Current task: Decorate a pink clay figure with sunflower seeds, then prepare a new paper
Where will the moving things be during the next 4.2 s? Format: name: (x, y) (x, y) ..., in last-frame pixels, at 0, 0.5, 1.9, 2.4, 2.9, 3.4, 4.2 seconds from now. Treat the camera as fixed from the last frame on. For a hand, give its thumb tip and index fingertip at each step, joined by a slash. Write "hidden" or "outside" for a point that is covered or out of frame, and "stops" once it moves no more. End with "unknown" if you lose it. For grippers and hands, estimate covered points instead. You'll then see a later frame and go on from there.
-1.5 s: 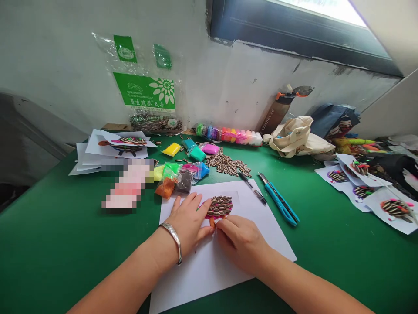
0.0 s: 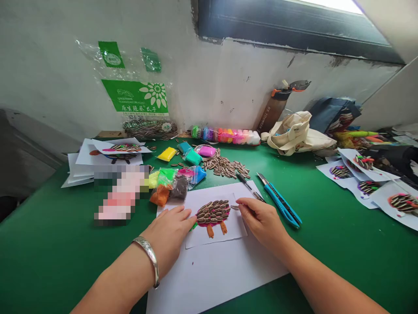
single sunflower seed: (234, 207) (235, 207) (235, 193) stops
left hand: (174, 237)/(197, 225) (173, 238)/(196, 221) (177, 234)/(200, 213) (186, 218)/(195, 215) (182, 211)/(190, 207) (178, 207)/(187, 200) (198, 202)/(194, 193)
right hand: (242, 206)/(234, 205) (242, 206)/(235, 206) (236, 218)/(225, 220) (238, 209)/(231, 211) (239, 192)/(235, 195) (232, 203)/(228, 202) (239, 195)/(240, 198)

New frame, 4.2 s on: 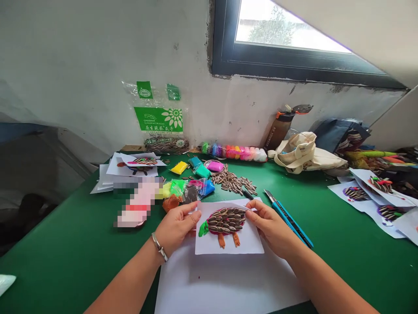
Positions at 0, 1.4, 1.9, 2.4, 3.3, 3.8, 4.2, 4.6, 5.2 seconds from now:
paper card with seed-covered pink clay turtle: (226, 226) hidden hidden (147, 155) stops
dark brown clay packet: (191, 194) (191, 194) (191, 194) (191, 194) (198, 199) (198, 209) (207, 209) (213, 210) (222, 211)
pale yellow clay packet: (165, 190) (165, 190) (165, 190) (165, 190) (165, 190) (165, 190) (165, 190) (165, 190) (184, 191)
bright green clay packet: (178, 187) (178, 187) (178, 187) (178, 187) (185, 186) hidden hidden hidden (203, 190)
right hand: (246, 210)/(247, 213) (240, 213)/(236, 219) (237, 216)/(233, 221) (235, 218)/(231, 221) (230, 213)/(227, 216) unknown

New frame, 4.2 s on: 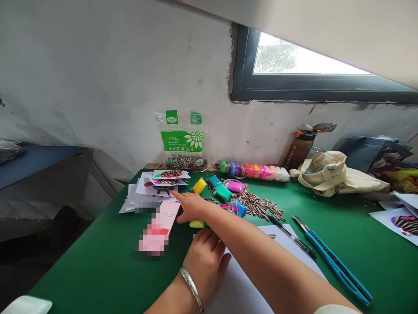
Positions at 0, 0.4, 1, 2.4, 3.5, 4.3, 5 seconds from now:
thin tape roll: (234, 185) (234, 185) hidden hidden (272, 187) (289, 191) (289, 191)
dark brown clay packet: (235, 236) (241, 236) (249, 237) stops
pale yellow clay packet: (197, 223) (197, 223) (215, 215) (224, 208) stops
bright green clay packet: hidden hidden (229, 212) (234, 220) stops
blue clay packet: (240, 209) (240, 209) (240, 209) (240, 209) (240, 209) (264, 212) (262, 213)
pink clay packet: (235, 187) (235, 187) (235, 187) (235, 187) (235, 187) (241, 190) (242, 192)
mint green clay packet: (223, 193) (223, 193) (223, 195) (256, 202) stops
pile of sunflower seeds: (259, 206) (259, 206) (259, 206) (259, 206) (259, 206) (271, 211) (257, 197)
left hand: (227, 251)/(233, 242) (227, 250)/(234, 240) (220, 245)/(224, 224) (237, 240)/(234, 215) (235, 238)/(234, 215) (235, 237)/(233, 214) (233, 237)/(227, 209)
right hand: (177, 222)/(172, 191) (183, 207)/(180, 197) (205, 183)/(206, 174) (236, 184)/(238, 180) (278, 184)/(278, 184) (241, 183)/(236, 182) (261, 188)/(251, 185)

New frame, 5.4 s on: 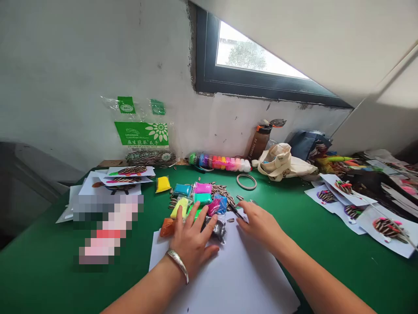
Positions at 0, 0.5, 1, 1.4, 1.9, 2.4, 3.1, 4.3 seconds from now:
dark brown clay packet: (217, 229) (212, 223) (198, 222) (195, 218) (195, 219) (197, 219) (194, 220) (194, 215)
orange clay packet: (167, 228) (167, 229) hidden hidden hidden hidden (156, 221) (156, 221)
pale yellow clay packet: (180, 208) (175, 208) (169, 205) (166, 203) (167, 204) (167, 205) (167, 206) (166, 202)
bright green clay packet: (194, 212) (191, 210) (187, 207) (183, 204) (183, 204) (183, 205) (179, 206) (179, 206)
magenta clay packet: (213, 207) (209, 206) (200, 204) stops
blue clay packet: (221, 204) (221, 204) (217, 202) (213, 204) stops
black pen: (235, 210) (249, 208) (254, 218) stops
left hand: (220, 246)/(218, 217) (211, 227)/(211, 219) (192, 227)/(191, 210) (186, 224)/(188, 207) (189, 224)/(188, 206) (190, 225)/(189, 206) (195, 244)/(200, 235) (176, 227)/(182, 212)
right hand: (240, 217)/(235, 208) (258, 214)/(249, 206) (227, 219)/(213, 206) (225, 200)/(227, 187) (226, 187)/(227, 180) (226, 192)/(221, 192) (220, 232)/(214, 234) (206, 242)/(200, 242)

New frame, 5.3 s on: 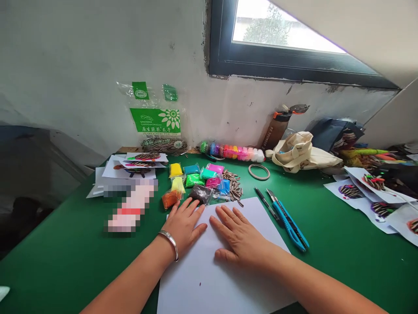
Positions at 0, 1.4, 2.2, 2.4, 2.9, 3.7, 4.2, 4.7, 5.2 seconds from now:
white paper sheet: (222, 262) (223, 248) (248, 195) (239, 200) (246, 217) (222, 233) (224, 238) (224, 242) (228, 232)
left hand: (204, 224)/(205, 207) (187, 202)/(191, 204) (199, 208)/(193, 191) (202, 217)/(203, 209) (192, 224)/(198, 194) (198, 212)/(196, 217) (198, 214)/(195, 220) (196, 213)/(193, 221) (191, 215)/(194, 210)
right hand: (216, 257)/(210, 220) (238, 278)/(235, 291) (287, 208)/(281, 206) (277, 201)/(273, 200) (269, 205)/(260, 203) (255, 204)/(245, 208) (249, 215)/(239, 214) (252, 217)/(241, 209) (256, 215)/(247, 208)

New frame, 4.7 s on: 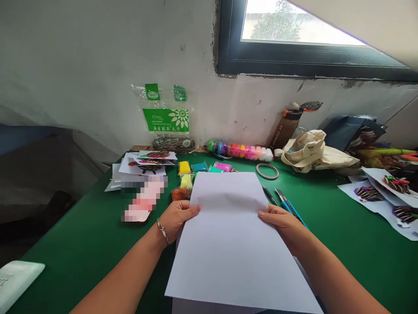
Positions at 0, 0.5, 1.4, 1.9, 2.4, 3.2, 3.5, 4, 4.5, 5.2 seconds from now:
white paper sheet: (232, 235) (236, 227) (248, 246) (246, 229) (250, 231) (230, 234) (235, 242) (226, 252) (225, 250) (223, 237)
left hand: (205, 207)/(202, 214) (200, 209)/(203, 204) (206, 212)/(205, 203) (201, 203)/(200, 198) (203, 204)/(200, 202) (205, 205)/(200, 195) (208, 212)/(205, 199) (217, 231)/(216, 222) (215, 224)/(207, 230) (208, 205)/(206, 212)
right hand: (260, 214)/(249, 206) (264, 211)/(255, 205) (269, 213)/(262, 210) (262, 210)/(263, 215) (275, 193)/(259, 206) (262, 210)/(259, 209) (261, 211)/(258, 210) (254, 207)/(247, 207) (257, 215)/(248, 214) (260, 203)/(247, 204)

